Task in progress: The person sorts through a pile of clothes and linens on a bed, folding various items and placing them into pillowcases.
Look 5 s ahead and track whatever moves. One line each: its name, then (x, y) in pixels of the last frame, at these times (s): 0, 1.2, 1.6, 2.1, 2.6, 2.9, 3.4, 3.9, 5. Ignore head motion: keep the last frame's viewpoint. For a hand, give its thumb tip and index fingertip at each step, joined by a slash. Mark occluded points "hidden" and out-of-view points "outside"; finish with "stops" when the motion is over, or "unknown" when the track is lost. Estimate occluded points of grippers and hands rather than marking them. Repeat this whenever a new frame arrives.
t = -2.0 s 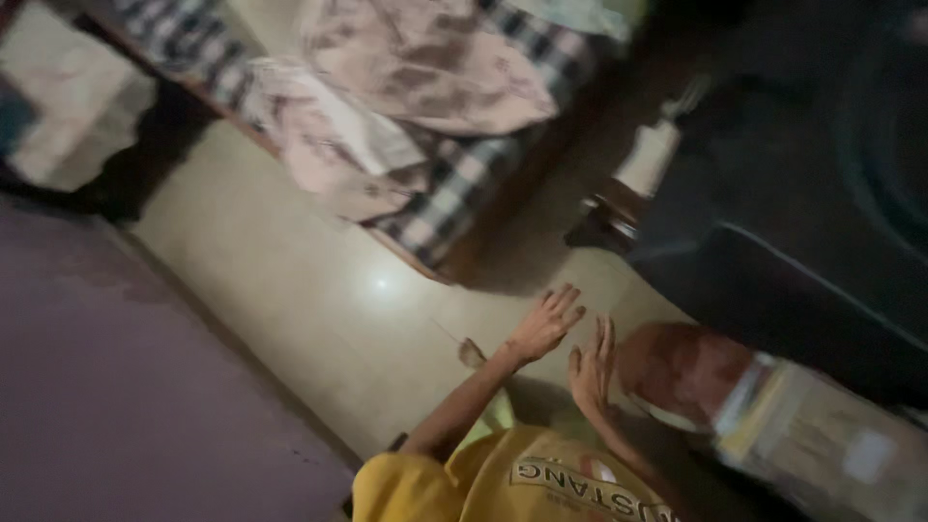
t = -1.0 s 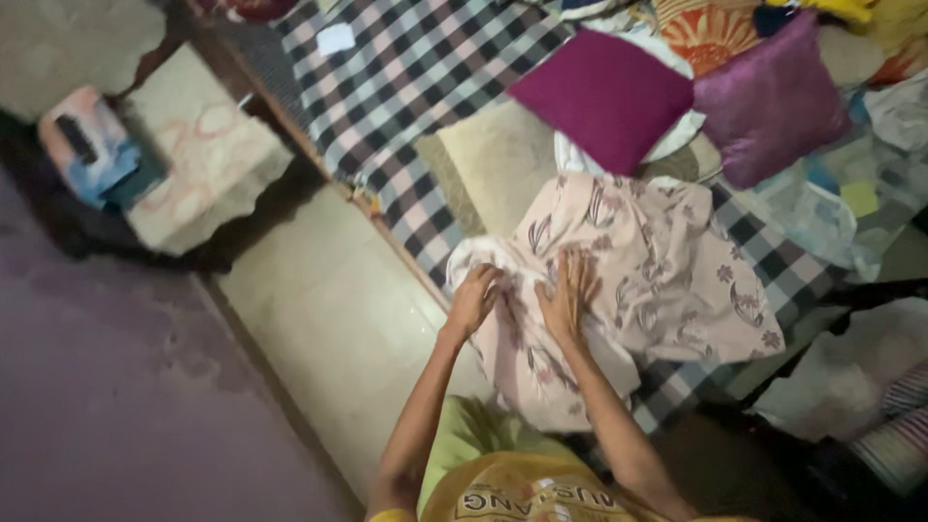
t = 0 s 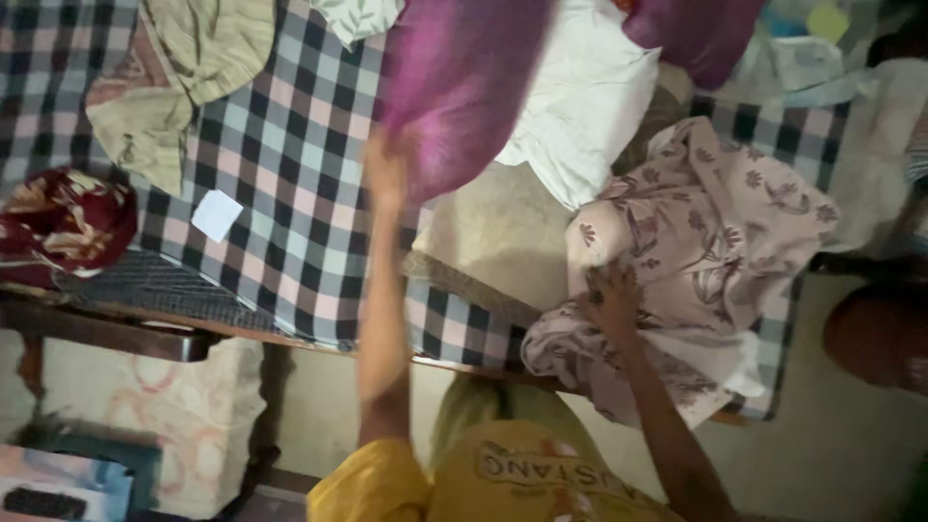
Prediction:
magenta square cushion: (461, 84) (263, 204) stops
white cloth: (580, 99) (537, 118) (545, 140) (515, 291) (421, 166) (374, 297) (367, 323) (331, 312) (376, 166)
beige and olive patterned pillow: (500, 239) (509, 259) (456, 255) (392, 360) stops
left hand: (398, 139)/(403, 126) (472, 225)/(469, 225) (405, 237)/(395, 229) (466, 307)/(479, 251) (146, 85)/(97, 42) (256, 272)/(264, 259) (370, 339)/(360, 292) (77, 262)/(93, 230) outside
right hand: (584, 297)/(589, 267) (604, 257)/(618, 251) (690, 244)/(713, 234) (600, 330)/(643, 291) (724, 255)/(789, 217) (519, 326)/(528, 296) (487, 299)/(510, 258) (526, 193)/(540, 170) (742, 95)/(737, 94)

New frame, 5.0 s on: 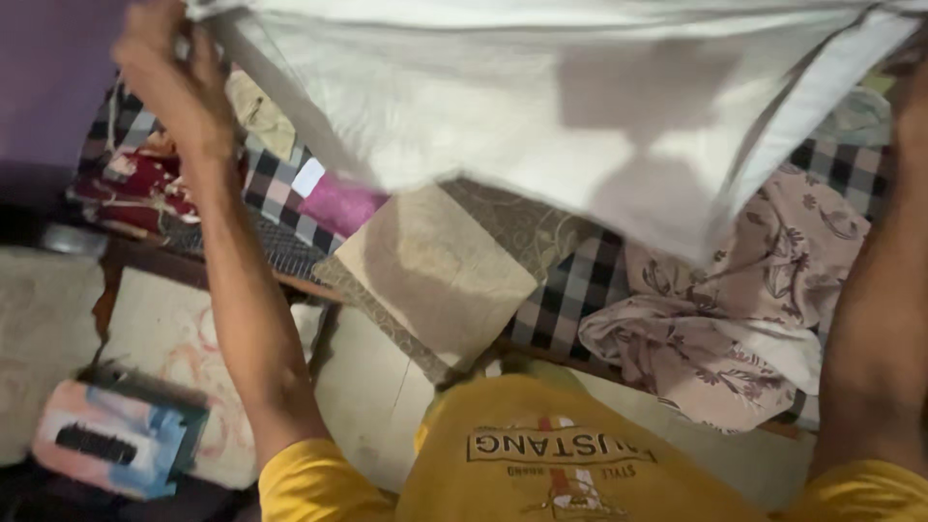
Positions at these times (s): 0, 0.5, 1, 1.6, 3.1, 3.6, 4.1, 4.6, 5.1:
white cloth: (558, 101) (498, 215) (481, 247) (493, 231) (573, 221) (596, 222) (593, 298) (507, 297) (479, 269)
left hand: (204, 49)/(210, 31) (258, 321)/(263, 312) (294, 291)/(300, 286) (326, 286)/(334, 297) (560, 248)/(555, 213) (597, 282)/(593, 242) (560, 249)/(599, 257) (466, 302)/(472, 265) (470, 288)/(469, 264)
right hand: (849, 90)/(843, 91) (842, 269)/(804, 273) (727, 244)/(713, 238) (464, 286)/(468, 255) (532, 316)/(538, 299) (596, 243)/(592, 239) (621, 314)/(601, 294) (534, 309)/(560, 279) (473, 293)/(495, 267)

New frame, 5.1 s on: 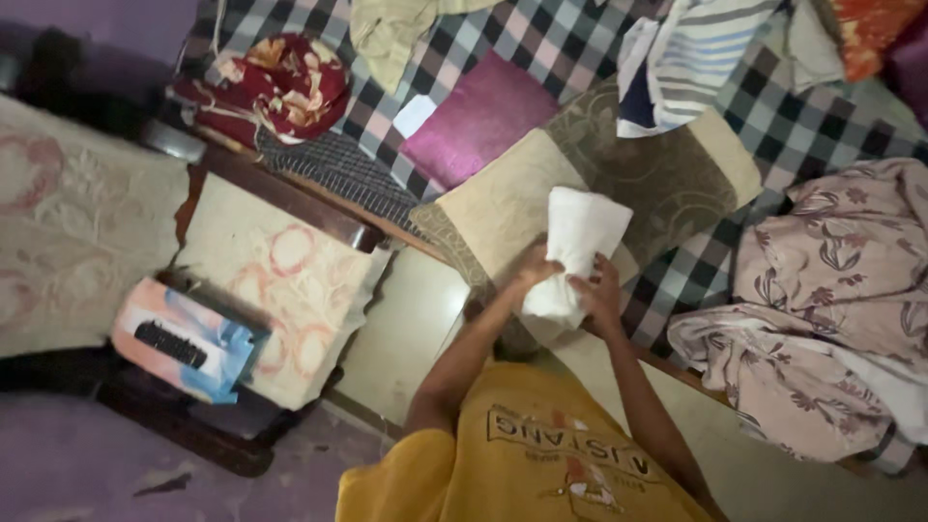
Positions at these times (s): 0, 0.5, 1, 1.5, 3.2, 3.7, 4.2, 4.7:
white cloth: (577, 249) (316, 97) (352, 79) stops
beige and olive patterned pillow: (580, 188) (580, 188) (580, 188) (580, 188) (580, 188) (587, 212) (472, 165) (424, 175)
cream striped pillowcase with red print: (403, 29) (403, 29) outside outside hidden outside stops
left hand: (568, 268)/(568, 243) (356, 171)/(349, 134) (385, 68)/(377, 43) (461, 19)/(469, 0) unknown
right hand: (568, 274)/(593, 250) (495, 224)/(500, 194) (465, 219)/(476, 193) (493, 25)/outside (619, 45)/(646, 18) (604, 274)/(599, 303) (469, 280)/(460, 285) (551, 217)/(572, 197)

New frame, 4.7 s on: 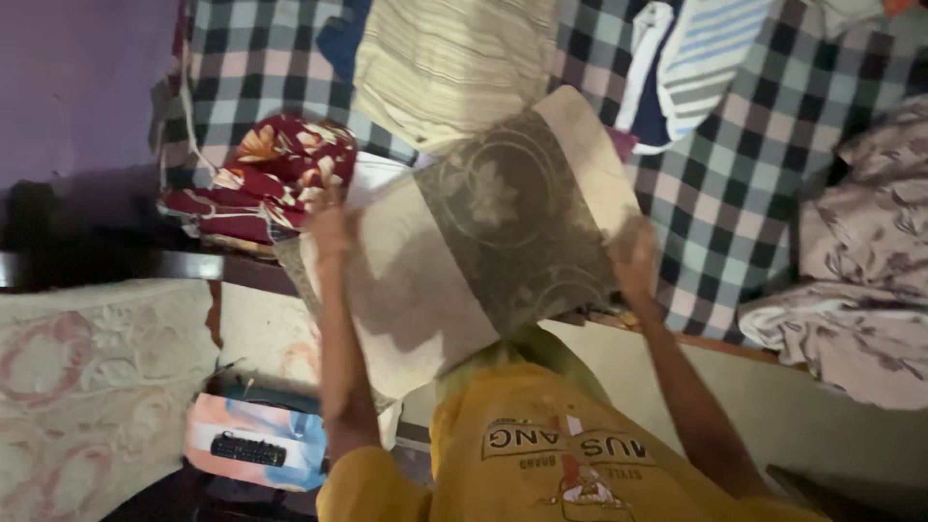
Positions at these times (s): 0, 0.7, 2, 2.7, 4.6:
beige and olive patterned pillow: (464, 239) (465, 194) (409, 233) (408, 228) (333, 287)
left hand: (355, 207)/(342, 182) (413, 130)/(376, 139) (327, 325)/(307, 335) (511, 307)/(519, 299) (294, 289)/(287, 236)
right hand: (602, 243)/(621, 220) (620, 234)/(630, 221) (510, 144)/(517, 115) (372, 181)/(352, 153) (515, 181)/(510, 179)

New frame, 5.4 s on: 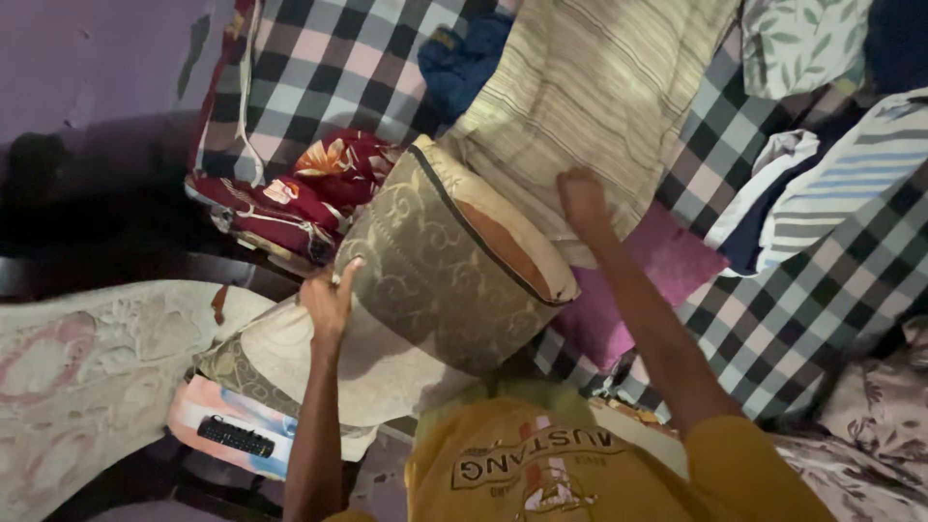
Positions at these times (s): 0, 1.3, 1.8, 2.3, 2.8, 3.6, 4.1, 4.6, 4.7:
beige and olive patterned pillow: (399, 297) (392, 226) (412, 180) (408, 183) (463, 185) (480, 267) (457, 259) (451, 253) (450, 247)
cream striped pillowcase with red print: (587, 109) (605, 87) (583, 45) (602, 45) (660, 99) (624, 99) (587, 114) (584, 109) (585, 100)
left hand: (359, 260)/(339, 267) (576, 285)/(603, 265) (589, 174)/(626, 138) (593, 162)/(610, 133) (610, 174)/(622, 128) (513, 243)/(494, 181) (452, 203)/(431, 172) (502, 303)/(513, 273) (501, 300)/(506, 273)
right hand: (546, 181)/(550, 162) (649, 192)/(655, 197) (652, 151)/(654, 142) (580, 181)/(581, 170) (603, 289)/(605, 272) (488, 182)/(488, 173) (574, 252)/(613, 224) (608, 250)/(616, 236) (605, 227)/(608, 216)

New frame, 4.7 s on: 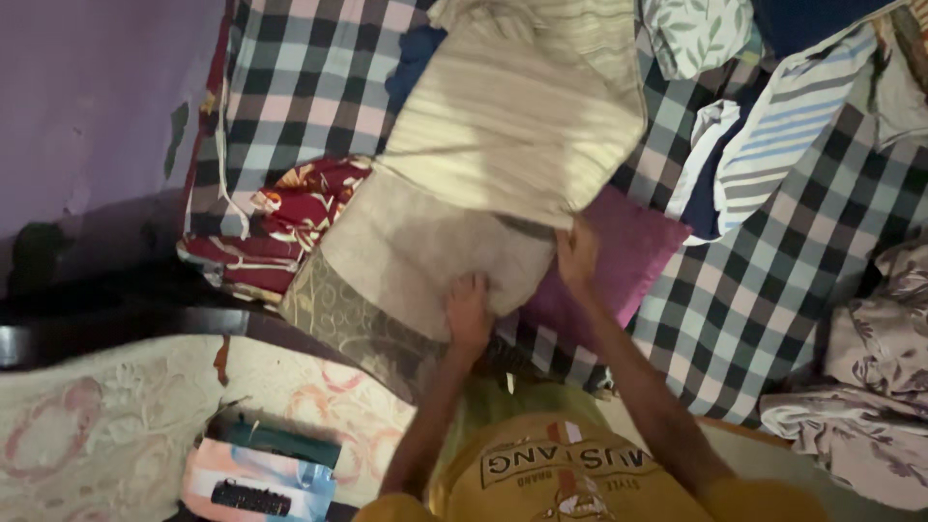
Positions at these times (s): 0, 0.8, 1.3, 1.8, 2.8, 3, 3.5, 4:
beige and olive patterned pillow: (428, 268) (490, 307) (480, 298) (423, 291) (465, 324) (520, 386) (597, 471) (518, 444)
cream striped pillowcase with red print: (519, 113) (553, 133) (521, 134) (496, 139) (523, 177) (581, 208) (685, 291) (569, 317)
left hand: (485, 311)/(485, 284) (404, 291)/(393, 269) (548, 343)/(525, 304) (514, 274)/(495, 234) (429, 256)/(412, 255) (513, 308)/(492, 308) (670, 357)/(661, 344) (524, 452)/(519, 440)
right hand: (562, 219)/(563, 209) (541, 268)/(576, 228) (589, 225)/(597, 218) (499, 274)/(500, 265) (553, 320)/(568, 301) (588, 366)/(614, 322) (585, 403)/(629, 359) (501, 365)/(504, 332)

